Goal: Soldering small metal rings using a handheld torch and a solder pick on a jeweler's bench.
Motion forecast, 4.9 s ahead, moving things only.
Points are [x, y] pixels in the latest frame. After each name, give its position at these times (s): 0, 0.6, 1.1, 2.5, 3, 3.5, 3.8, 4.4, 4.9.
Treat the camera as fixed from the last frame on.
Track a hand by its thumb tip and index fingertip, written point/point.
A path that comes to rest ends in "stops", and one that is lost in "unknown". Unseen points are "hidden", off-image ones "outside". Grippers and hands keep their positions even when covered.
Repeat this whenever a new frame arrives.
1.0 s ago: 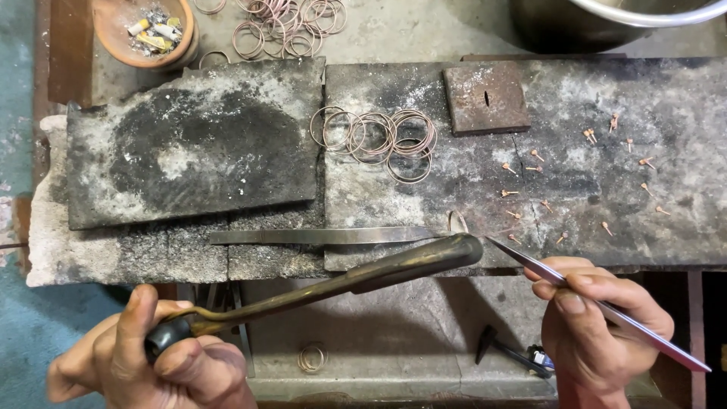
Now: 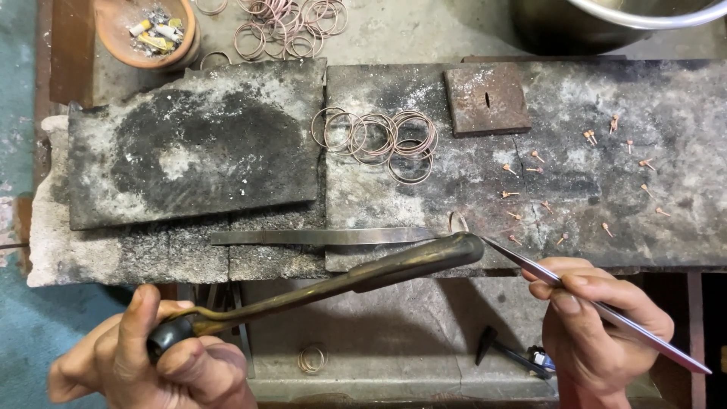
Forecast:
handheld soldering torch: [326, 289] [268, 254] [265, 257] [263, 252] [254, 254] [251, 202] [258, 186] [254, 180] [252, 179]
long steel tweezers: [594, 303] [653, 282] [681, 198] [682, 232] [683, 258] [684, 262] [691, 273] [694, 292] outside
thin solder wire: hidden [582, 191] [491, 132] stops
small copper pin: [536, 156] [536, 156] [536, 156] [545, 161] [544, 188] [537, 193] stops
left hand: [166, 347]/[147, 287] [130, 345]/[101, 287] [148, 350]/[102, 292] [173, 341]/[147, 313] [150, 331]/[152, 306] [131, 279]/[105, 223] [142, 260]/[121, 206] [140, 251]/[125, 202] [139, 252]/[124, 203]
right hand: [562, 301]/[575, 286] [635, 282]/[644, 268] [577, 192]/[575, 180] [624, 202]/[640, 188] [627, 236]/[642, 220] [620, 241]/[631, 225] [627, 254]/[646, 234] [626, 268]/[638, 263] [663, 288]/[668, 280]

